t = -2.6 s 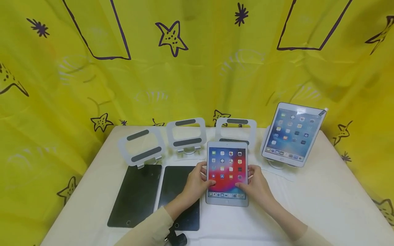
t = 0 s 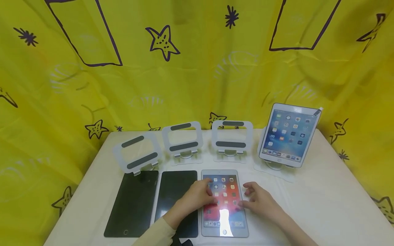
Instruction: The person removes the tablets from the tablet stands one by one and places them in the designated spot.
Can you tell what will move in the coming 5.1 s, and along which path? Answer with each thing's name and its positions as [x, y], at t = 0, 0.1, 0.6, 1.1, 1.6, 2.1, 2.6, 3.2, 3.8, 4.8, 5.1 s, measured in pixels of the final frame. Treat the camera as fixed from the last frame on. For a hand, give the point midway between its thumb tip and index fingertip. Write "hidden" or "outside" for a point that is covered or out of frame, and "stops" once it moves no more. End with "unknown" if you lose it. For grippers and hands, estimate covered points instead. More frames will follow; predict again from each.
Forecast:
white tablet with light blue screen: [289, 135] [289, 135] [289, 135] [289, 135] [289, 135] [289, 135] [290, 136] [290, 136] [295, 138] [290, 141] [286, 146]
left hand: [219, 191] [221, 190] [233, 179] [241, 156] [255, 148] [263, 142] [271, 141] [273, 140] [274, 140] [272, 141] [270, 146]
right hand: [244, 195] [244, 193] [247, 178] [267, 163] [288, 153] [308, 145] [307, 139] [307, 140] [311, 144] [311, 144] [308, 149]

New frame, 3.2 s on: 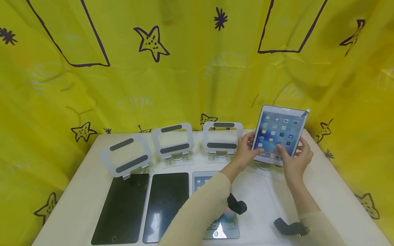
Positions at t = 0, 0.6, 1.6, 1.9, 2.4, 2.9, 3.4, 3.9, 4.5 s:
white tablet with light blue screen: [279, 137] [283, 138] [279, 142] [275, 146] [268, 155] [263, 167] [261, 178] [261, 192] [261, 202]
left hand: [263, 141] [264, 141] [262, 141] [259, 146] [253, 156] [249, 168] [247, 178] [247, 190] [246, 199]
right hand: [295, 140] [299, 144] [299, 144] [296, 149] [289, 157] [283, 168] [280, 177] [279, 191] [279, 201]

